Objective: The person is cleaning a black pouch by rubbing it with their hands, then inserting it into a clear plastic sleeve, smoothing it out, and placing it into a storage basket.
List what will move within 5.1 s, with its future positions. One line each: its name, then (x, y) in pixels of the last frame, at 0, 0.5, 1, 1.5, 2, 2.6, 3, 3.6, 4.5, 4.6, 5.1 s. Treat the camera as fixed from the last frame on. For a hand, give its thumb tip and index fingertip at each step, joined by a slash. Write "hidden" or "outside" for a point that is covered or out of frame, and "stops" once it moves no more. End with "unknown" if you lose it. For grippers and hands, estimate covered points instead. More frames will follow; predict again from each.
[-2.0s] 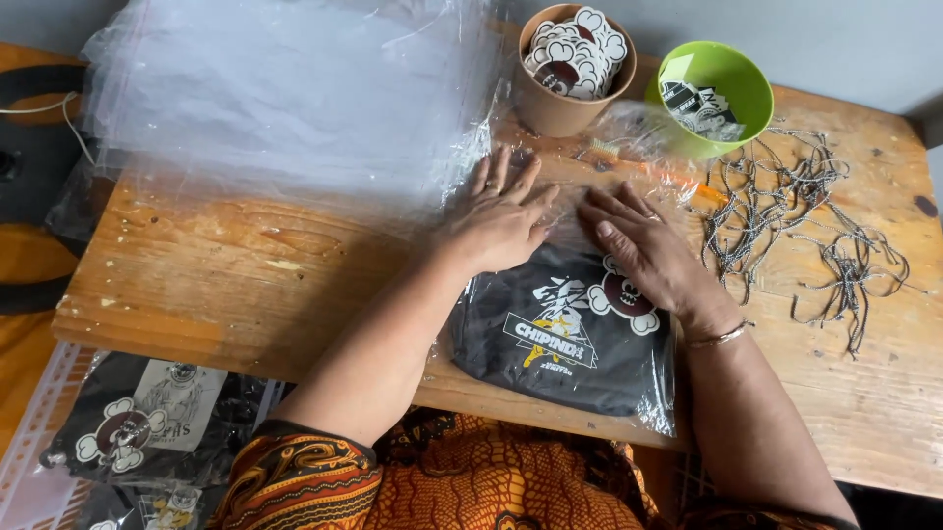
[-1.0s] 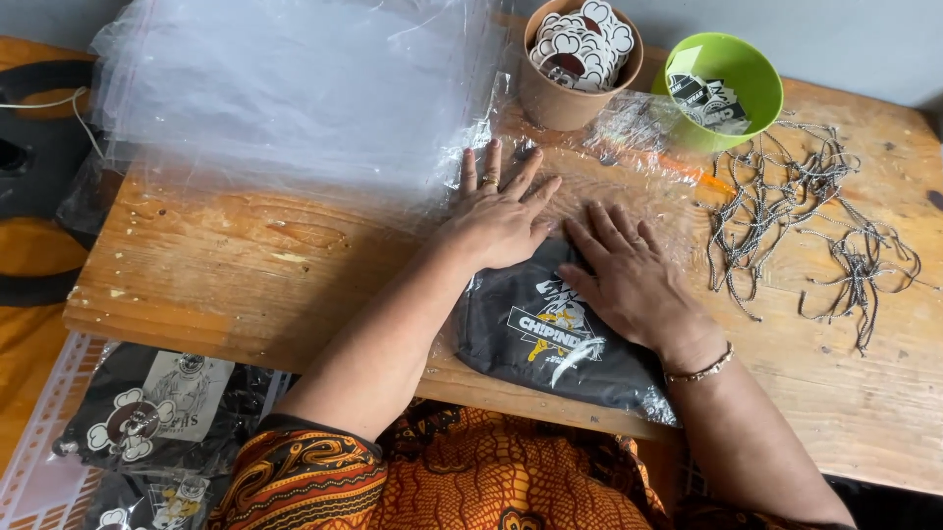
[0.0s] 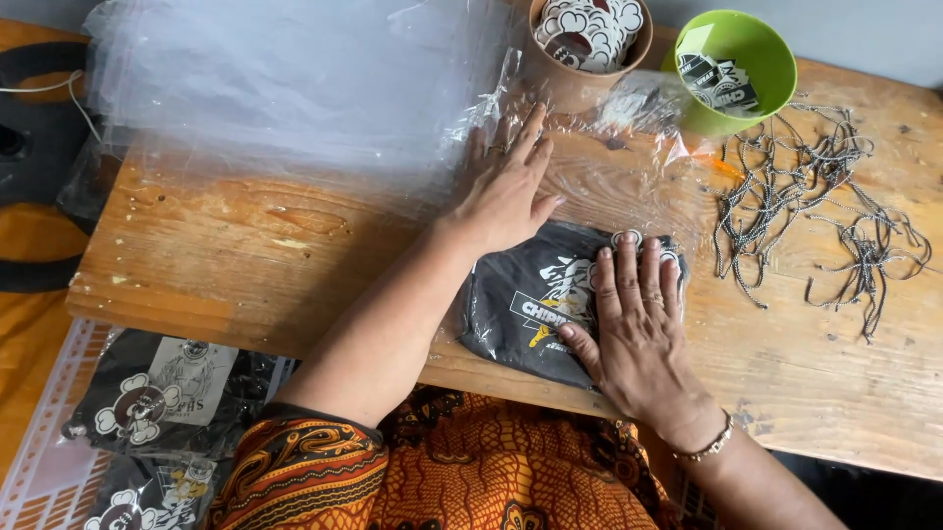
black printed pouch in a clear plastic sleeve: (572, 302) (569, 299) (569, 302) (570, 296) (567, 300) (564, 298) (561, 293) (563, 288) (690, 115) (710, 130) (542, 255)
left hand: (561, 199)/(550, 143) (655, 310)/(632, 228) (549, 276)/(538, 218) (571, 284)/(563, 229) (574, 289)/(563, 231) (561, 270)/(568, 214) (533, 196)/(526, 170) (514, 143)/(475, 116) outside (532, 129)/outside (460, 327)/(466, 326)
right hand: (556, 329)/(601, 251) (564, 330)/(602, 258) (562, 333)/(600, 258) (565, 324)/(601, 253) (594, 308)/(639, 233) (596, 314)/(647, 242) (680, 239)/(716, 200) (699, 183)/(705, 200) outside outside (715, 380)/(673, 341)

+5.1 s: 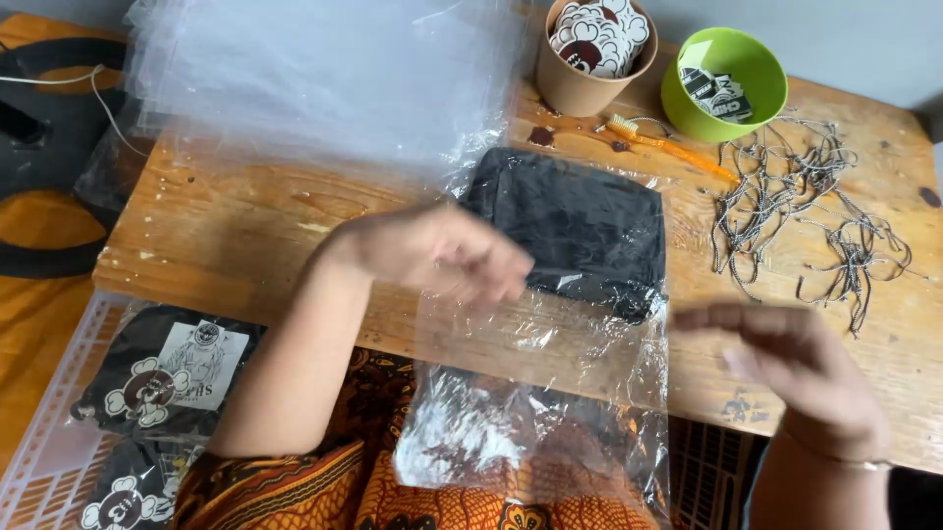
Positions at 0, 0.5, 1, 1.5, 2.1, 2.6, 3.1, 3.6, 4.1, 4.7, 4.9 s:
black printed pouch in a clear plastic sleeve: (564, 233) (563, 234) (563, 230) (560, 236) (560, 236) (561, 228) (574, 202) (569, 203) (567, 202) (577, 199) (575, 199)
left hand: (487, 299)/(492, 299) (577, 227)/(572, 176) (567, 232)/(573, 176) (573, 232)/(575, 177) (573, 229)/(572, 174) (591, 244)/(586, 189) (582, 206)/(577, 186) (583, 240)/(618, 212) (591, 247)/(634, 233) (549, 205)/(568, 204) (457, 220)/(511, 206)
right hand: (722, 353)/(682, 321) (571, 245)/(601, 193) (529, 236)/(563, 176) (590, 225)/(628, 171) (650, 245)/(663, 218) (658, 262)/(667, 238) (686, 274)/(682, 249) (665, 335)/(648, 291) (668, 321)/(662, 288) (707, 247)/(677, 254) (727, 237)/(708, 244)

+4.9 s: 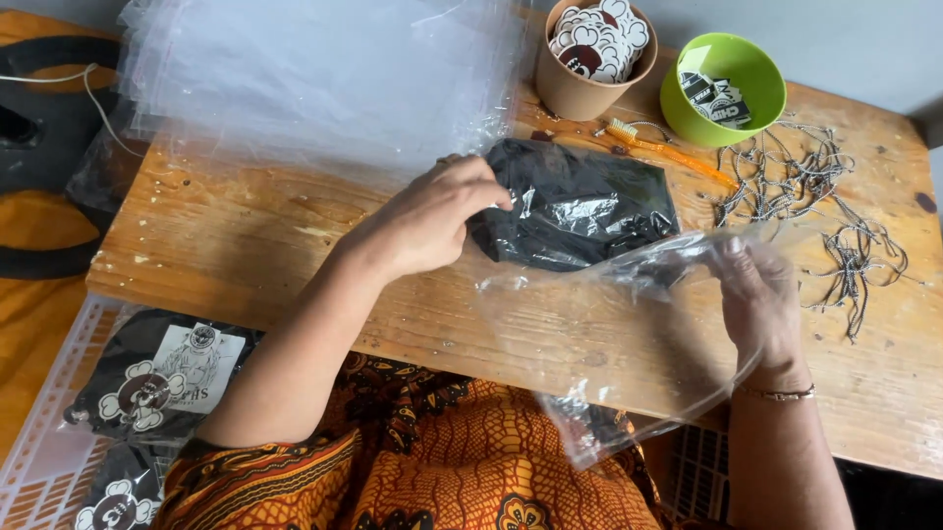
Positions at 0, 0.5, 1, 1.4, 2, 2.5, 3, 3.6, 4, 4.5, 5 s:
black printed pouch in a clear plastic sleeve: (575, 206) (582, 216) (589, 214) (605, 196) (601, 185) (605, 185) (608, 199) (611, 188) (622, 182) (619, 192) (615, 186)
left hand: (455, 224)/(510, 211) (539, 277)/(574, 219) (530, 199)/(534, 209) (541, 140)/(549, 149) (524, 128)/(527, 141) (529, 120)/(540, 144) (522, 109)/(527, 143) (556, 130)/(537, 129) (568, 171)/(572, 156) (563, 133)/(544, 144) (542, 125)/(520, 152)
right hand: (725, 245)/(706, 251) (733, 243)/(731, 254) (691, 285)/(697, 268) (710, 204)/(713, 204) (732, 179)/(719, 188) (700, 218)/(692, 229) (709, 210)/(690, 229) (700, 255)/(716, 254) (737, 226)/(730, 219) (704, 231)/(702, 254) (726, 210)/(718, 218)

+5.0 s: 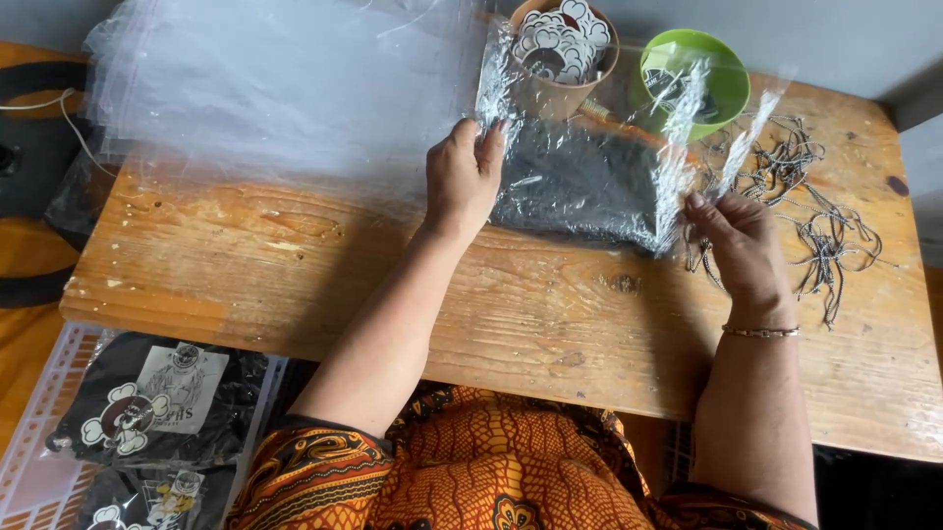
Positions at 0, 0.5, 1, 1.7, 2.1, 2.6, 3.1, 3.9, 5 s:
black printed pouch in a clear plastic sleeve: (581, 184) (584, 198) (581, 198) (582, 205) (582, 204) (574, 200) (575, 198) (574, 196) (571, 217)
left hand: (503, 128)/(484, 155) (507, 132)/(499, 156) (498, 130)/(481, 162) (601, 179)/(594, 149) (586, 198)/(577, 157) (588, 204)/(581, 153) (575, 187)/(568, 151) (607, 170)/(593, 149) (572, 194)/(571, 158)
right hand: (693, 202)/(686, 210) (682, 206)/(673, 233) (679, 207)/(670, 230) (668, 208)/(672, 212) (693, 201)/(700, 207) (588, 194)/(612, 133) (583, 186)/(600, 153) (570, 206)/(597, 155) (583, 207)/(610, 167)

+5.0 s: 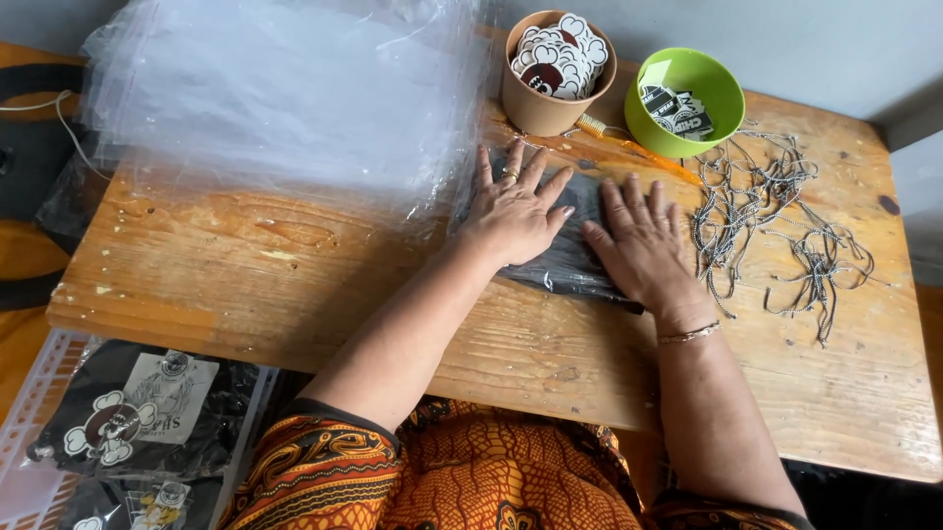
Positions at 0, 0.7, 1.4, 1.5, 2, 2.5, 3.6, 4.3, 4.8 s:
left hand: (567, 209)/(566, 173) (567, 203)/(565, 171) (560, 211)/(556, 168) (560, 210)/(555, 168) (560, 210)/(555, 167) (559, 209)/(554, 168) (605, 222)/(595, 184) (579, 262)/(554, 169) (586, 232)/(557, 164)
right hand: (578, 222)/(606, 182) (579, 227)/(598, 185) (555, 228)/(580, 186) (572, 225)/(593, 186) (555, 236)/(575, 190) (565, 243)/(585, 198) (584, 233)/(607, 189) (590, 245)/(611, 189) (585, 226)/(608, 185)

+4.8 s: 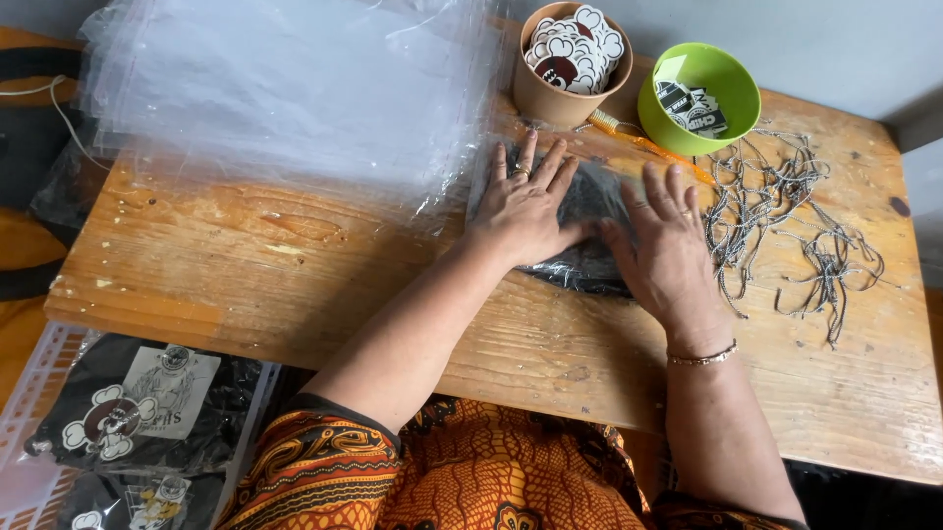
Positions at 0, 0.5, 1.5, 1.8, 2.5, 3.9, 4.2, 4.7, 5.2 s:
black printed pouch in a clear plastic sleeve: (575, 225) (575, 219) (636, 179) (664, 184) (612, 183) (581, 206) stops
left hand: (601, 230)/(571, 160) (568, 204)/(566, 160) (574, 228)/(599, 163) (593, 158)/(592, 148) (554, 148)/(507, 157) (542, 280)/(556, 195) (540, 262)/(555, 208) (565, 276)/(575, 232) (593, 203)/(569, 155)
right hand: (600, 224)/(623, 182) (581, 248)/(628, 186) (702, 193)/(682, 183) (759, 163)/(726, 144) (676, 191)/(685, 177) (554, 258)/(558, 216) (571, 235)/(569, 229) (598, 202)/(612, 166) (607, 188)/(624, 152)

